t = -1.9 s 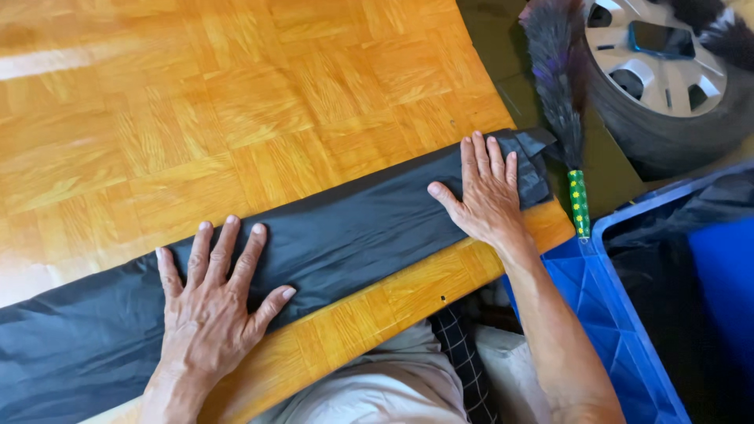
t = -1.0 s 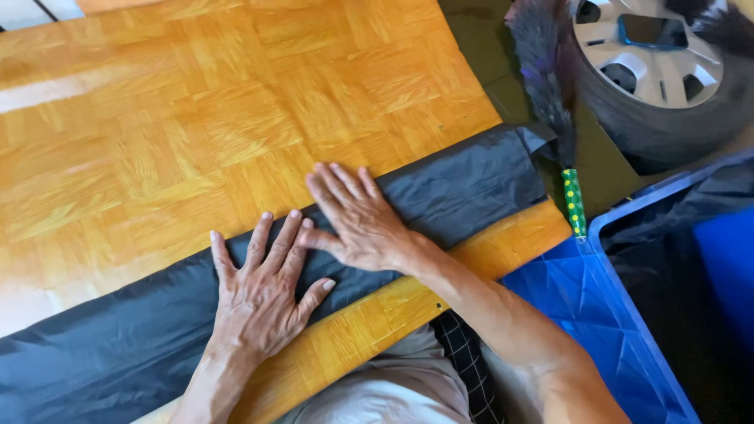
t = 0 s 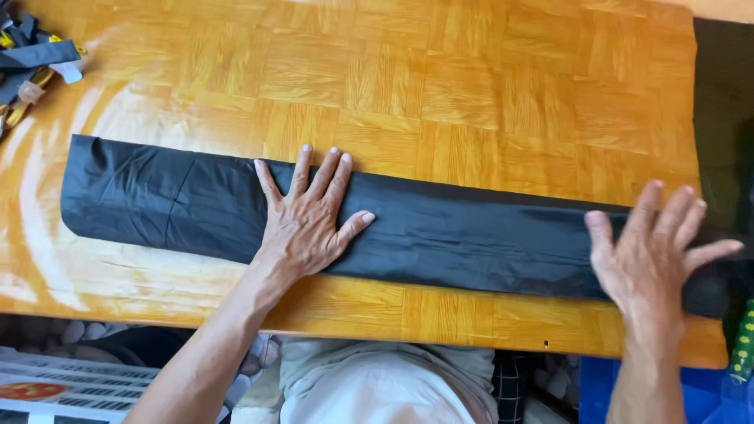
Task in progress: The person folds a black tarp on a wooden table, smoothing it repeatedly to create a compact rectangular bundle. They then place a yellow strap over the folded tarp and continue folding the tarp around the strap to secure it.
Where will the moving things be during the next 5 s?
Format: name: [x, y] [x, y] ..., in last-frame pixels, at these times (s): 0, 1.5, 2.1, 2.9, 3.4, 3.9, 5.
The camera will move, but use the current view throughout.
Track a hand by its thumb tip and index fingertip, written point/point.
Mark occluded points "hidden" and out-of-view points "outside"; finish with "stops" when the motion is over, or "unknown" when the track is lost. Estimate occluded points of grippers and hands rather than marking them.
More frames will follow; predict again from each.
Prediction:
left hand: [372, 216]/[349, 156] [233, 188]/[186, 138] [204, 178]/[144, 134] [293, 201]/[248, 148] [215, 168]/[184, 130] [207, 167]/[175, 143] [191, 186]/[136, 145]
right hand: [590, 216]/[651, 185] [252, 270]/[256, 180] stops

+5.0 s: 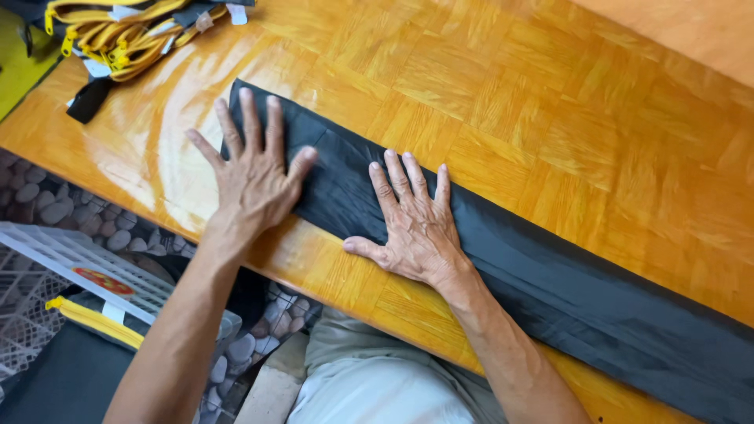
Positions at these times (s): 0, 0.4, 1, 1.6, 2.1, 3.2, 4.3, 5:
long folded black tarp: [477, 250] [465, 231] [448, 208] [456, 213] [447, 201] [440, 204] [458, 205] [468, 219]
left hand: [315, 151]/[278, 99] [364, 183]/[360, 132] [356, 174]/[342, 111] [412, 187]/[413, 131] [414, 192]/[407, 131] [451, 217]/[462, 161] [507, 239]/[497, 174] [553, 276]/[573, 221]
right hand: [343, 243]/[372, 162] [328, 234]/[359, 153] [366, 232]/[407, 150] [372, 227]/[413, 141] [403, 251]/[442, 166] [500, 236]/[542, 193] [545, 238]/[590, 203] [657, 270]/[702, 261]

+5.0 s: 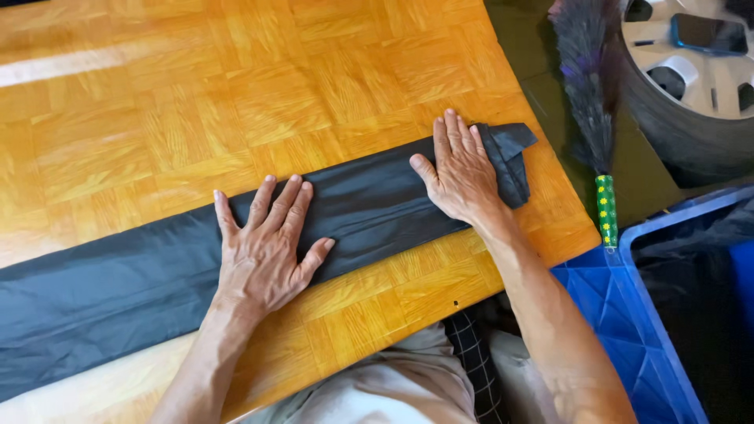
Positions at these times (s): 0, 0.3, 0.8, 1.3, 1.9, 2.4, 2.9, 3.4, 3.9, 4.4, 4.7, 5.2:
long folded black tarp: [230, 259] [226, 261] [220, 264] [241, 255] [226, 263] [225, 261] [215, 266] [224, 263] [193, 271] [189, 276] [191, 273] [184, 280]
left hand: [330, 244]/[309, 186] [331, 247]/[308, 184] [333, 251]/[309, 187] [344, 261]/[308, 188] [344, 260]/[307, 187] [345, 260]/[309, 188] [345, 262]/[308, 188] [345, 260]/[306, 186] [299, 260]/[236, 192] [270, 261]/[233, 201] [272, 265]/[233, 200] [283, 283]/[233, 202]
right hand: [411, 160]/[438, 123] [301, 208]/[315, 139] [414, 146]/[449, 109] [385, 228]/[388, 150] [357, 214]/[363, 124] [387, 181]/[411, 119] [417, 165]/[450, 116] [409, 169]/[441, 114] [341, 207]/[338, 160] [249, 250]/[244, 185] [328, 218]/[335, 156] [282, 250]/[280, 162]

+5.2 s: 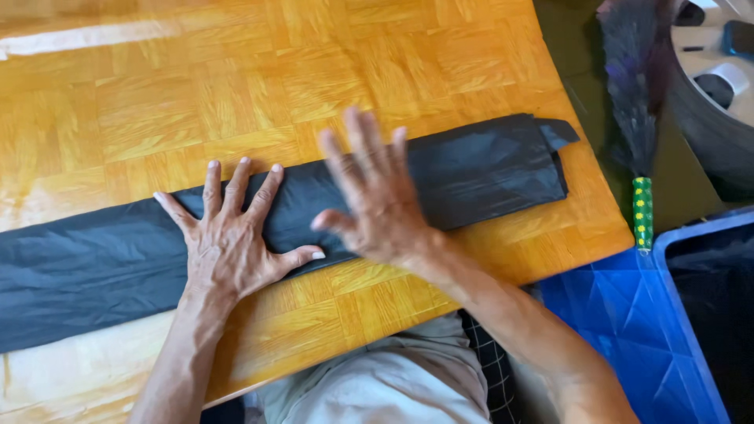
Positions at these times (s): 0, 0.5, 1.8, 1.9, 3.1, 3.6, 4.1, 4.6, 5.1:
long folded black tarp: [230, 239] [246, 233] [236, 239] [236, 241] [245, 239] [253, 233] [241, 208] [227, 213] [221, 218]
left hand: [320, 253]/[279, 170] [322, 257]/[275, 171] [256, 225]/[209, 183] [220, 227]/[162, 190] [78, 247]/[32, 225] [7, 266]/outside outside outside [131, 200]/[61, 163]
right hand: [325, 218]/[331, 133] [459, 188]/[476, 125] [262, 234]/[258, 171] [262, 233]/[259, 171] [183, 288]/[157, 230] [189, 295]/[155, 232] [182, 274]/[145, 202] [290, 222]/[283, 141] [295, 222]/[302, 140]

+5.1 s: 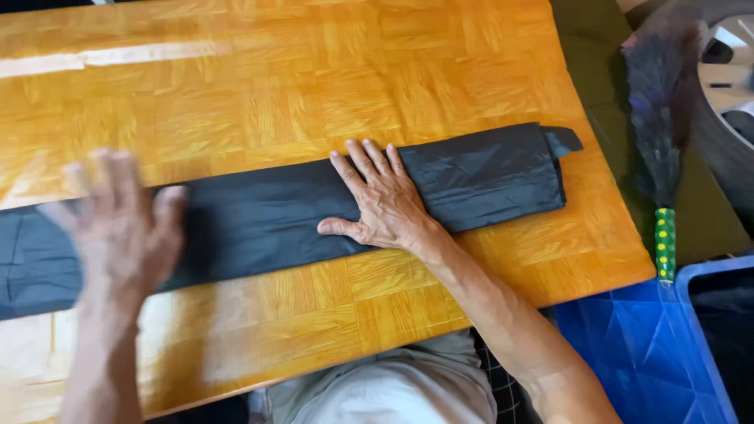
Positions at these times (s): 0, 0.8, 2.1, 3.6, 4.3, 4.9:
long folded black tarp: [253, 221] [269, 222] [275, 220] [230, 225] [226, 226] [207, 230]
left hand: [176, 199]/[120, 163] [367, 217]/[343, 167] [470, 209]/[467, 166] [421, 168]/[416, 146] [395, 163]/[399, 151] [396, 162]/[395, 149]
right hand: [320, 231]/[333, 154] [460, 157]/[478, 122] [505, 174]/[521, 167] [414, 166]/[417, 132] [399, 182]/[404, 146] [388, 190]/[403, 145]

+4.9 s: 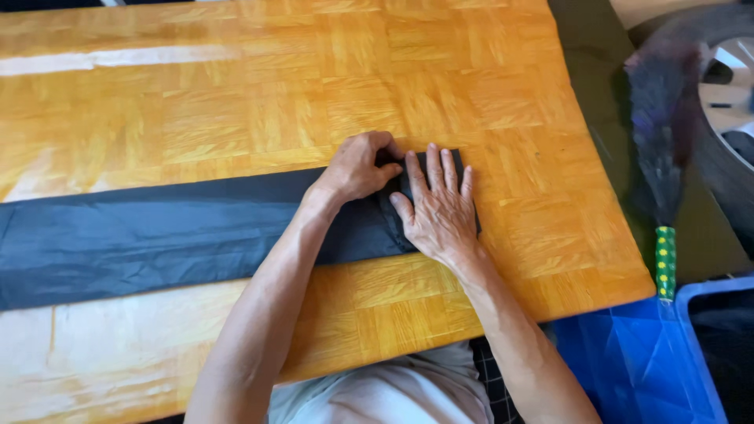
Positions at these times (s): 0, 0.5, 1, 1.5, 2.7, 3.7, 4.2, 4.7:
long folded black tarp: [212, 230] [208, 231] [219, 229] [246, 223] [247, 227] [236, 223] [229, 223] [229, 224]
black pouch with yellow zipper: hidden hidden outside outside outside [419, 87] [417, 90] [411, 90]
left hand: [402, 170]/[401, 157] [409, 176]/[406, 161] [400, 173]/[398, 154] [172, 131]/[160, 124] outside [422, 109]/[420, 94] [372, 132]/[373, 118] [372, 136]/[373, 114]
right hand: [394, 197]/[410, 154] [393, 200]/[432, 151] [379, 208]/[396, 160] [380, 216]/[396, 162] [380, 218]/[398, 162] [382, 213]/[418, 160] stops

